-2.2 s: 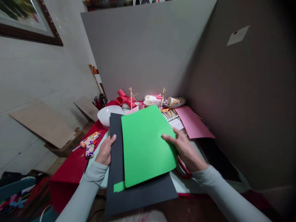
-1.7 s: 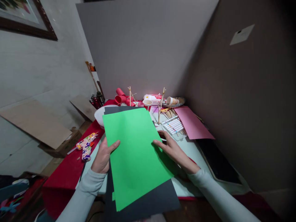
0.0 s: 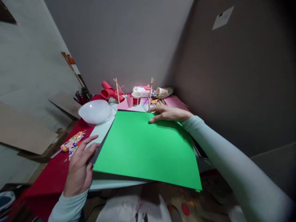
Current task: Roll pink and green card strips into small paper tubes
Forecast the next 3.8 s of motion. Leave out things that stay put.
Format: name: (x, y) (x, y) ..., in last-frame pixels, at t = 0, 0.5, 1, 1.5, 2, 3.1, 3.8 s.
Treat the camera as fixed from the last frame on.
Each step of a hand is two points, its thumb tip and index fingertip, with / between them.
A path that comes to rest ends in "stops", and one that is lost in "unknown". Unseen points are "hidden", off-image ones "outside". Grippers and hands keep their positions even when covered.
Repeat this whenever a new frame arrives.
green card sheet: (148, 147) (136, 147) (135, 144) stops
stack of black and green card sheets: (105, 139) (104, 146) (136, 160) stops
left hand: (100, 141)/(99, 136) (106, 151)/(101, 141) (125, 166)/(130, 149) (141, 172)/(142, 155) (140, 173)/(140, 152) (115, 164)/(119, 155) (126, 171)/(130, 159)
right hand: (149, 122)/(145, 116) (137, 128)/(134, 124) (167, 131)/(163, 123) (182, 152)/(178, 143) (156, 169)/(148, 152) unknown

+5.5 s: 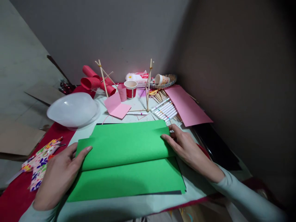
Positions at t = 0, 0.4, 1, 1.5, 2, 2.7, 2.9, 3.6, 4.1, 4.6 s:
green card sheet: (126, 150) (129, 146) (129, 142) (132, 151) (134, 149) (124, 150) (121, 149) (108, 137) (93, 132) (87, 129)
red paper cup with rubber bands: (131, 89) (131, 89) (131, 89) (131, 89) (131, 89) (131, 89) (131, 89) (131, 89) (131, 90) (129, 83)
left hand: (90, 147)/(83, 155) (97, 140)/(90, 146) (100, 136)/(92, 131) (100, 138)/(94, 132) (84, 134)/(85, 122) (82, 139)/(84, 132) (80, 136)/(78, 128) (116, 139)/(115, 127) (100, 138)/(98, 126) (95, 135)/(93, 124)
right hand: (163, 136)/(168, 137) (161, 133)/(160, 122) (157, 135)/(156, 126) (159, 140)/(160, 140) (176, 130)/(178, 129) (164, 127)/(159, 124) (160, 125)/(157, 121) (151, 137)/(149, 129) (133, 90)/(130, 84) (131, 82)/(131, 87)

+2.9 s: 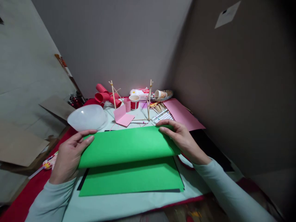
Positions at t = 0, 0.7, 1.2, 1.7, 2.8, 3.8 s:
green card sheet: (129, 147) (118, 137) (105, 135) (101, 132) (83, 130) (90, 120)
red paper cup with rubber bands: (134, 102) (134, 102) (134, 102) (133, 97) (132, 148) (134, 142)
left hand: (97, 135)/(95, 130) (124, 140)/(123, 130) (111, 139)/(109, 130) (107, 136)/(105, 128) (95, 133)/(96, 124) (105, 128)/(105, 119)
right hand: (159, 128)/(157, 126) (152, 137)/(151, 132) (137, 102)/(135, 98) (136, 96)/(136, 100) (151, 158)/(147, 159) (145, 138)/(148, 138)

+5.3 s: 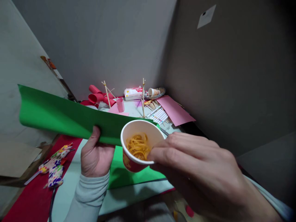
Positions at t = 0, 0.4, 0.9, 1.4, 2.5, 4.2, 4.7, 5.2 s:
green card sheet: (83, 120) (87, 117) (90, 118) (97, 144) (120, 168) (123, 154) (125, 162) (126, 160)
red paper cup with rubber bands: (140, 146) (141, 139) (139, 134) (130, 102) stops
left hand: (98, 125)/(101, 115) (101, 124)/(100, 114) (105, 127)/(103, 118) (101, 147)/(98, 139) unknown
right hand: (162, 161)/(153, 172) (155, 143)/(155, 145) (153, 137)/(152, 137) (131, 103)/(132, 104) (137, 144)/(133, 136) (152, 154)/(164, 163) (151, 154)/(148, 136) (143, 146)/(144, 139)

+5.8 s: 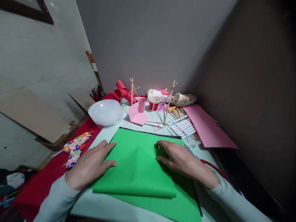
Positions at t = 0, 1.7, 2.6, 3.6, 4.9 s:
green card sheet: (136, 166) (144, 151) (160, 165) (161, 169) (159, 141)
left hand: (114, 157)/(117, 144) (128, 134)/(125, 133) (154, 144)/(145, 142) unknown
right hand: (160, 157)/(157, 148) (166, 132)/(168, 121) (171, 137)/(179, 145) (176, 133)/(178, 145) (198, 125)/(191, 126)

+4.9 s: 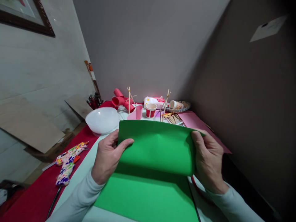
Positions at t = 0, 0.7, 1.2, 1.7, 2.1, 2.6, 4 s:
green card sheet: (156, 148) (156, 149) (153, 154) (136, 164) (137, 166) (137, 166) (142, 167)
left hand: (135, 139)/(132, 131) (137, 141)/(136, 132) (140, 150)/(138, 143) (123, 158)/(120, 154) (154, 202)/(156, 169) (156, 212)/(157, 176) (110, 208)/(115, 169)
right hand: (192, 132)/(186, 132) (190, 131)/(185, 136) (185, 130)/(181, 134) (159, 142)/(162, 150) (155, 146)/(158, 153) (155, 146)/(158, 155) outside/(149, 181)

